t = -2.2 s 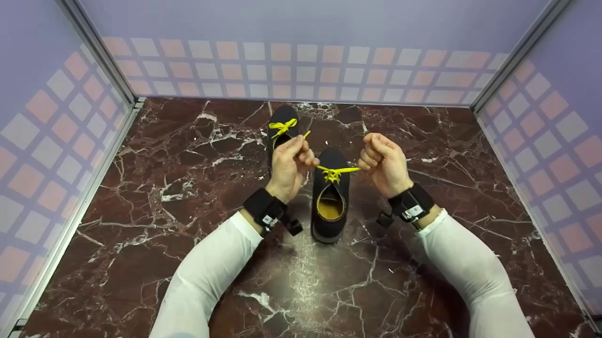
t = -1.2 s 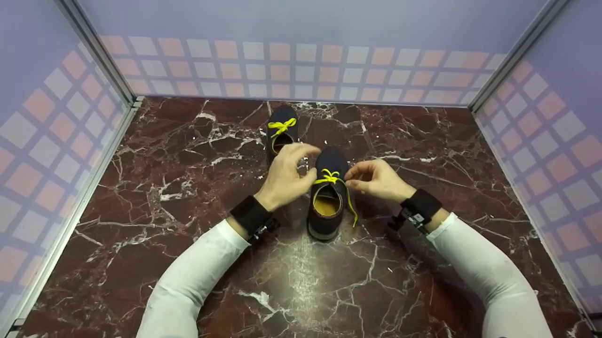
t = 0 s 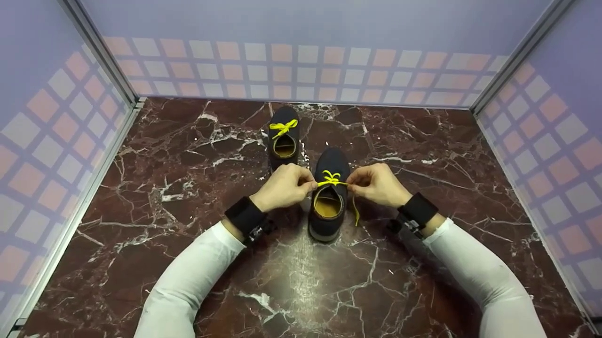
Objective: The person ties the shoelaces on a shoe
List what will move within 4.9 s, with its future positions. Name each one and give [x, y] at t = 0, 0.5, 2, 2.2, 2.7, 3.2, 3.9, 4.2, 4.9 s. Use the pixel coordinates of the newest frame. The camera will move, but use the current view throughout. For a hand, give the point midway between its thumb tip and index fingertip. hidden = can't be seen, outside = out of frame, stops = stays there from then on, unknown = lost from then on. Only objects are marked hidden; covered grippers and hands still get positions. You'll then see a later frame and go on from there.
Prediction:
yellow shoelace: [330, 181] [331, 181] [337, 180] [337, 179] [338, 171] [333, 179] [334, 180] [333, 180] [327, 178]
left hand: [313, 183] [320, 184] [329, 170] [329, 170] [329, 170] [328, 170] [326, 169] [324, 169] [312, 173]
right hand: [344, 184] [345, 187] [352, 181] [355, 174] [337, 149] [311, 158] [327, 167] stops

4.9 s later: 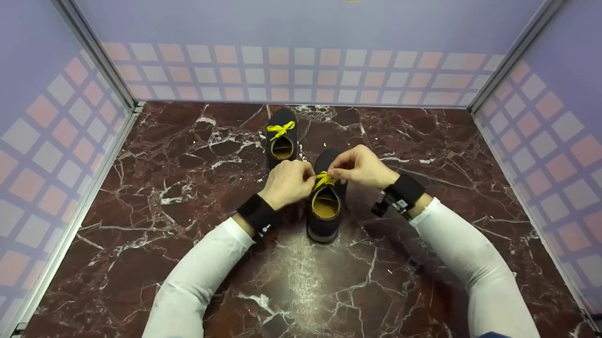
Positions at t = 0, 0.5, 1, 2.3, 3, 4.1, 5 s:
left hand: [310, 174] [311, 174] [331, 181] [322, 168] stops

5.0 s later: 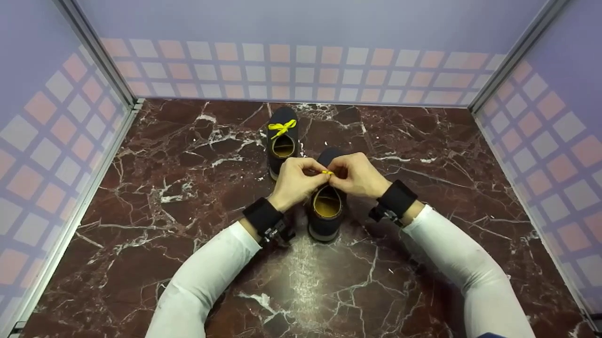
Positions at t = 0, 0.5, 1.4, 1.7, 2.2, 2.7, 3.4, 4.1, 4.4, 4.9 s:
left hand: [325, 170] [324, 174] [326, 171] [323, 169] [318, 172] [313, 172] [329, 187] [324, 191] [335, 183] [315, 166]
right hand: [326, 174] [330, 171] [330, 167] [332, 165] [340, 170] [341, 175] [337, 177] stops

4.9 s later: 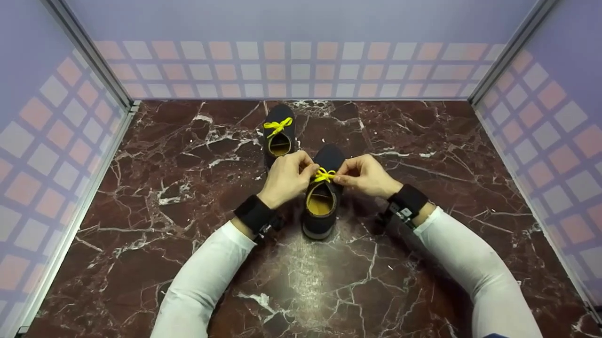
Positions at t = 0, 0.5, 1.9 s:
black shoe with yellow insole: [323, 192] [318, 192] [329, 164]
yellow shoelace: [325, 176] [322, 176] [329, 147]
left hand: [312, 164] [302, 167] [322, 144]
right hand: [332, 177] [335, 182] [338, 146]

